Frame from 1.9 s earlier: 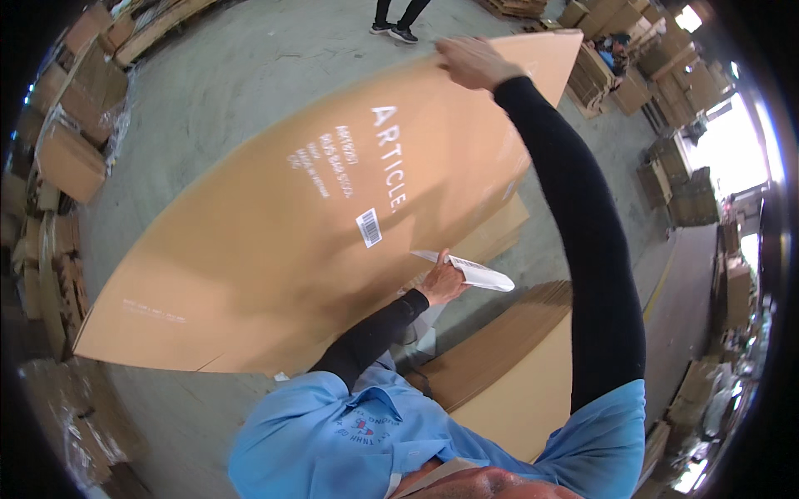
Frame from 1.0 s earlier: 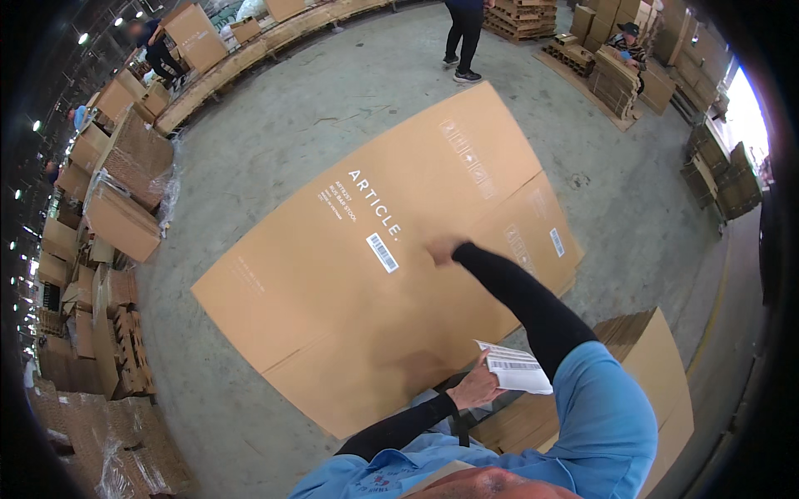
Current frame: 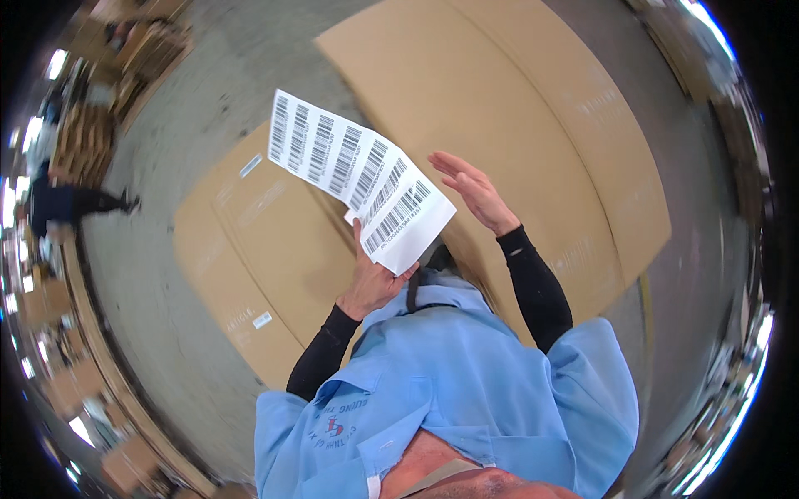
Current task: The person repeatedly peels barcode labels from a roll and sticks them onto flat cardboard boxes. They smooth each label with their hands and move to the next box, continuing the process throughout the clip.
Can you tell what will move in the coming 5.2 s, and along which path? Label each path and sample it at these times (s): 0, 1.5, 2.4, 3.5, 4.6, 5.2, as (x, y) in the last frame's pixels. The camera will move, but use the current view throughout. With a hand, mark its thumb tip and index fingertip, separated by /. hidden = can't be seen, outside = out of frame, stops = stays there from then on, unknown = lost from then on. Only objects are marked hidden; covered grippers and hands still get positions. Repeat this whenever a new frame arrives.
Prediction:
barcode label backing sheet: (362, 177) (422, 200) (411, 189) (454, 207) (431, 207) (431, 207)
barcode label: hidden hidden hidden (495, 92) (499, 112) (509, 90)
left hand: (417, 262)/(418, 231) (402, 141)/(376, 122) (460, 158)/(452, 158) (475, 121)/(442, 103) (497, 99)/(488, 92) (521, 82)/(531, 70)
right hand: (455, 175)/(436, 155) (450, 237)/(449, 221) (457, 240)/(468, 215) (517, 158)/(489, 150) (486, 148)/(479, 151) (490, 106)/(484, 111)

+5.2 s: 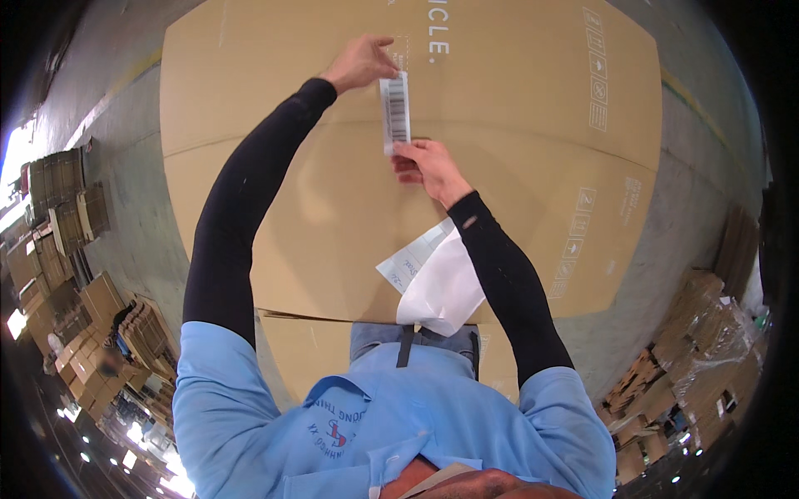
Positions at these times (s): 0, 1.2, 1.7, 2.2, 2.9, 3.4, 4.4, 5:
barcode label backing sheet: (437, 277) (437, 277) (437, 277) (437, 277) (446, 265) (425, 326) (432, 383) (488, 373)
barcode label: (396, 112) (397, 66) (396, 68) (397, 64) (400, 70) stops
left hand: (393, 73)/(386, 40) (397, 41)/(393, 25) (401, 43)/(396, 27) (418, 138)/(396, 115) (402, 122)/(381, 104) (383, 271)/(400, 259) (437, 387)/(437, 387) (464, 372)/(471, 369)
right hand: (395, 146)/(394, 153) (395, 96)/(395, 103) (396, 102)/(398, 114) (449, 148)/(446, 151) (490, 264)/(475, 261) (461, 381)/(442, 357) (427, 391)/(424, 380) (464, 385)/(467, 378)

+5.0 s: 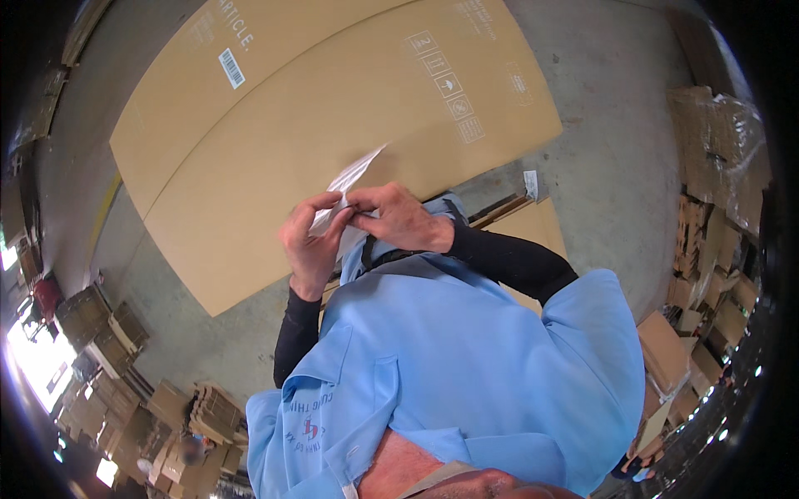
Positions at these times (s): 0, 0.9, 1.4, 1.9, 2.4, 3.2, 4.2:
barcode label backing sheet: (347, 187) (350, 149) (350, 107) (366, 123) (375, 126) stops
barcode label: hidden (274, 151) (332, 130) (456, 153) (501, 144) (501, 86) (500, 87)
left hand: (342, 209)/(334, 196) (239, 150)/(231, 174) (360, 156)/(351, 188) (424, 174)/(400, 152) (471, 121)/(458, 112) (491, 64)/(484, 61) (489, 66)/(482, 63)
right hand: (350, 222)/(350, 214) (395, 180)/(385, 161) (417, 132)/(395, 146) (471, 164)/(464, 173) (527, 164)/(515, 171) (508, 103)/(504, 115) (509, 104)/(504, 112)

